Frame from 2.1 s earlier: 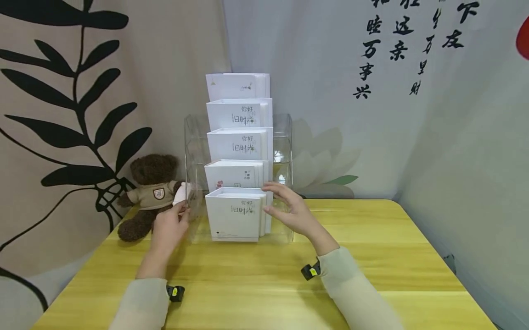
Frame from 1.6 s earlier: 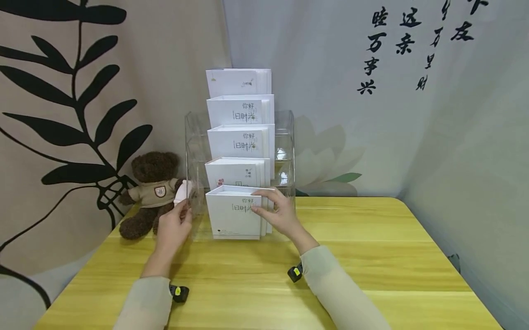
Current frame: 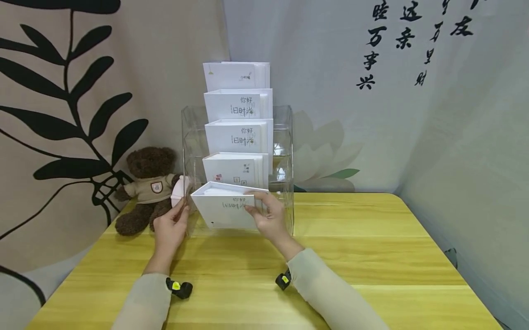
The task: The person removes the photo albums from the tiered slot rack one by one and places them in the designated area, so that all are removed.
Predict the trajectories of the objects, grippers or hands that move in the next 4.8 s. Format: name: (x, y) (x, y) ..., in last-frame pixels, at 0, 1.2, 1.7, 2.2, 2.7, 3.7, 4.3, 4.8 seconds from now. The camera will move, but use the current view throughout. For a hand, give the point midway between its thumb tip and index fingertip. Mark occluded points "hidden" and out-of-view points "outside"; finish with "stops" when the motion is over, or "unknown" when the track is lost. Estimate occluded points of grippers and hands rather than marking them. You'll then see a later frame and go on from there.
white photo album with black lettering: (229, 207) (299, 172) (332, 175) (337, 188) (331, 198) (326, 199) (330, 201) (327, 208)
right hand: (241, 202) (316, 165) (350, 167) (352, 176) (343, 184) (333, 199) (340, 196) (335, 201)

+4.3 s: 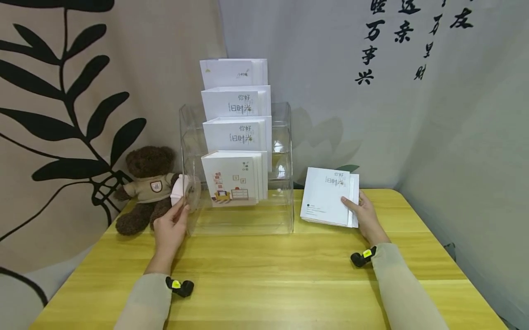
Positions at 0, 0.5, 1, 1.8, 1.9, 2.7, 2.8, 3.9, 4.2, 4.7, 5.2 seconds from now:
white photo album with black lettering: (330, 197) (326, 205) (322, 208) (322, 209) stops
right hand: (340, 192) (335, 198) stops

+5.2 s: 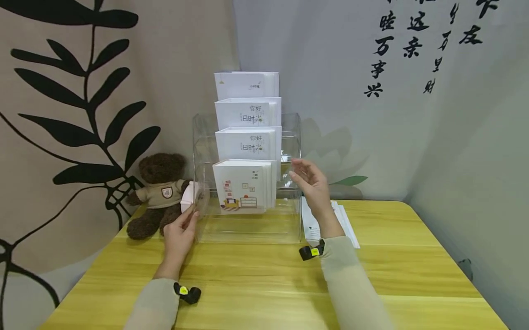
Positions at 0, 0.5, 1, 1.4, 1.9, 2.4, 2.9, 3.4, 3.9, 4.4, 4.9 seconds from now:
white photo album with colorful illustration: (244, 187) (243, 187) (242, 187) (241, 188) (241, 187) (241, 189) (242, 189) (241, 190) (241, 184) (246, 177) (252, 172)
right hand: (287, 168) (254, 170) (249, 173) (250, 175) (250, 175) (250, 177) (251, 180) (251, 183) (251, 181) (261, 170) (270, 164)

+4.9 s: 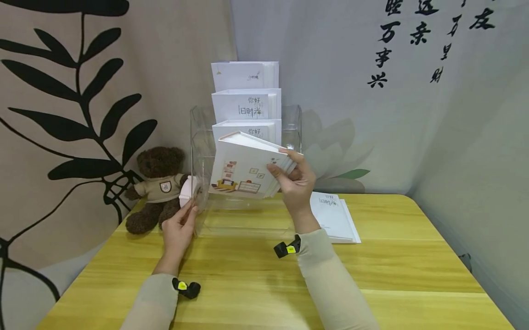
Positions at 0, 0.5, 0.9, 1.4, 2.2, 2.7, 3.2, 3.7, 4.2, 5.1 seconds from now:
white photo album with colorful illustration: (250, 167) (274, 161) (295, 163) (321, 167) (362, 180) (382, 187) (387, 199) (395, 205) (394, 206) (384, 215)
right hand: (269, 160) (296, 153) (320, 152) (346, 155) (382, 167) (400, 171) (400, 178) (416, 190) (392, 218) (398, 214)

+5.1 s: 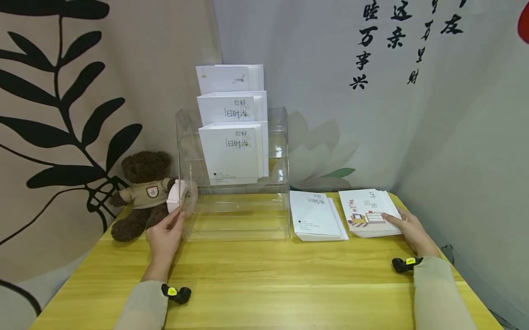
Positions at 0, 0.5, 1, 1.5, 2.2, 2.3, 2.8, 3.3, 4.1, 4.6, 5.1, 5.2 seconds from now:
white photo album with colorful illustration: (369, 212) (362, 213) (357, 216) stops
right hand: (382, 210) (374, 211) (371, 214) (372, 214) (373, 214) (372, 214) (370, 214) (371, 214) (375, 214) (375, 209) (342, 180) (328, 171)

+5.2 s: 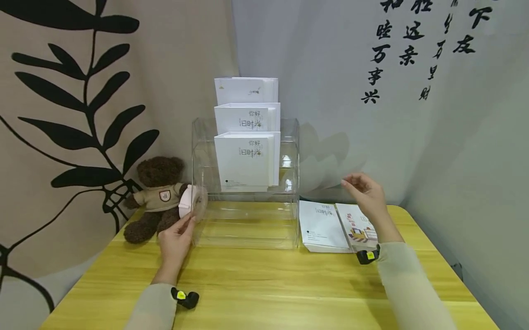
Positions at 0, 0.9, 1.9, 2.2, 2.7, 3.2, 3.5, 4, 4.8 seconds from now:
white photo album with black lettering: (246, 161) (246, 161) (246, 162) (246, 161) (242, 162) (218, 155) (223, 170) (252, 197) (260, 207)
right hand: (339, 182) (257, 143) (253, 145) (252, 145) (246, 145) (219, 150) (232, 165) (268, 189) (278, 194)

